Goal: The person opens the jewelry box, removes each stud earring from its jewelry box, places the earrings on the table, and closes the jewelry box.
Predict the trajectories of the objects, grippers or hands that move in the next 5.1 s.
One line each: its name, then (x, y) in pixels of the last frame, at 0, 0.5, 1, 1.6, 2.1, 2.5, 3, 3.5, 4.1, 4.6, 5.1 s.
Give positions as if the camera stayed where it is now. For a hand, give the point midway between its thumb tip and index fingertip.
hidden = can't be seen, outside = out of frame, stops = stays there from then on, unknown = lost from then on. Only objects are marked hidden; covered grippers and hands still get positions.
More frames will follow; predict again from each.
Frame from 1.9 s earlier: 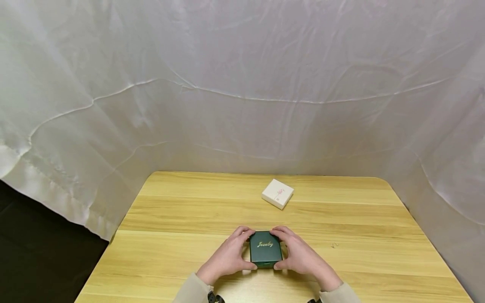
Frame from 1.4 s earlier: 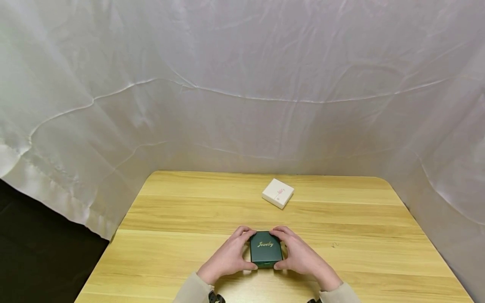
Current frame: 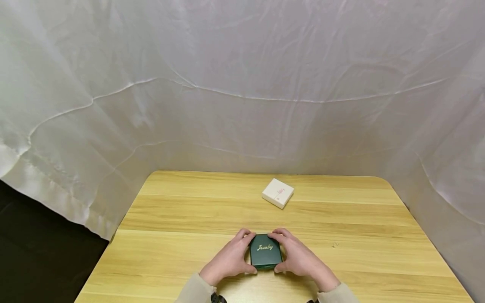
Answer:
green jewelry box: (266, 251) (266, 251) (265, 252) (265, 251) (268, 249) (283, 242) (302, 236) (311, 237) stops
left hand: (258, 251) (259, 252) (259, 247) (258, 250) (261, 247) (274, 240) (293, 234) (302, 235) (305, 234) (305, 235) (298, 230)
right hand: (272, 251) (272, 252) (270, 245) (270, 246) (273, 244) (289, 237) (307, 230) (315, 232) (318, 232) (318, 232) (318, 225)

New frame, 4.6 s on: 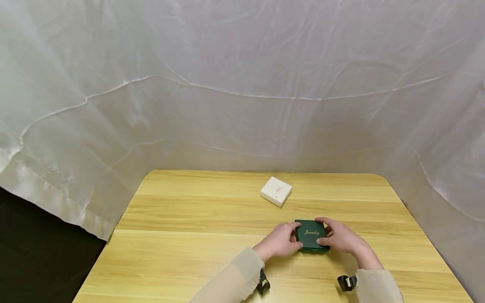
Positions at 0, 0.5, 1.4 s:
left hand: (303, 233) (296, 228) (268, 209)
right hand: (317, 230) (316, 223) (293, 194)

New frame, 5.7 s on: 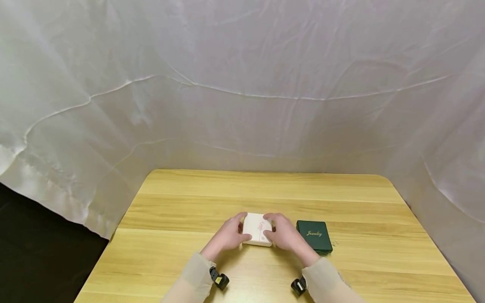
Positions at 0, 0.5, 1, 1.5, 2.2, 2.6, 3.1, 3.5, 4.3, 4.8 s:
left hand: (251, 224) (249, 232) (249, 235) stops
right hand: (264, 224) (264, 232) (264, 236) stops

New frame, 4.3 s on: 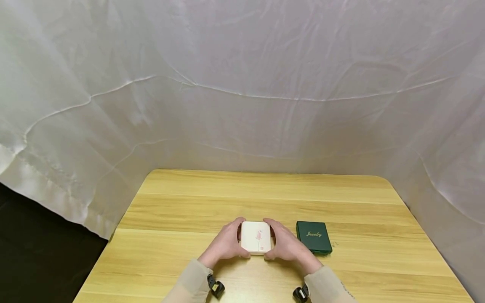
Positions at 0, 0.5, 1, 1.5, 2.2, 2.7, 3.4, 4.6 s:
white jewelry box lid: (256, 237) (257, 236) (257, 236) (256, 235) (257, 234) (248, 231) (213, 213) (200, 206)
left hand: (249, 237) (250, 237) (250, 237) (250, 235) (250, 235) (241, 231) (208, 214) (195, 206)

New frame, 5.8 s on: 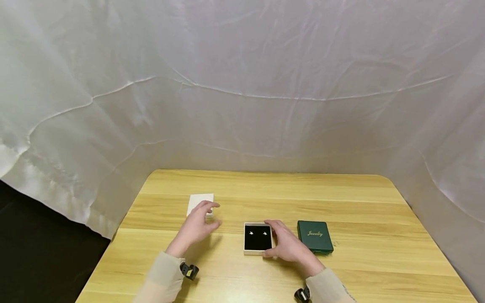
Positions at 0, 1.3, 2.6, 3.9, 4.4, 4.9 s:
star stud earring: (252, 233) (252, 233) (251, 234) (241, 232) (210, 231) (185, 233)
left hand: (221, 214) (252, 232) (253, 234) (243, 232) (212, 232) (187, 235)

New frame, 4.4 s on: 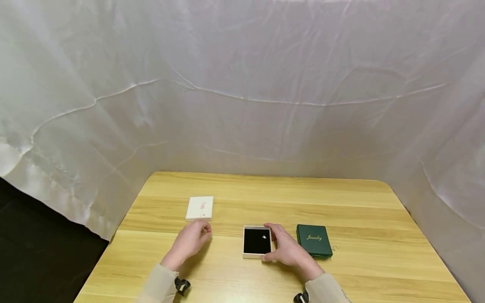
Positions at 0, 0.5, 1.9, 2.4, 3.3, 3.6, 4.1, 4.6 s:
star stud earring: (210, 233) (184, 235) hidden (182, 236) stops
left hand: (212, 234) (187, 237) (211, 234) (251, 236) (263, 236) (265, 237) stops

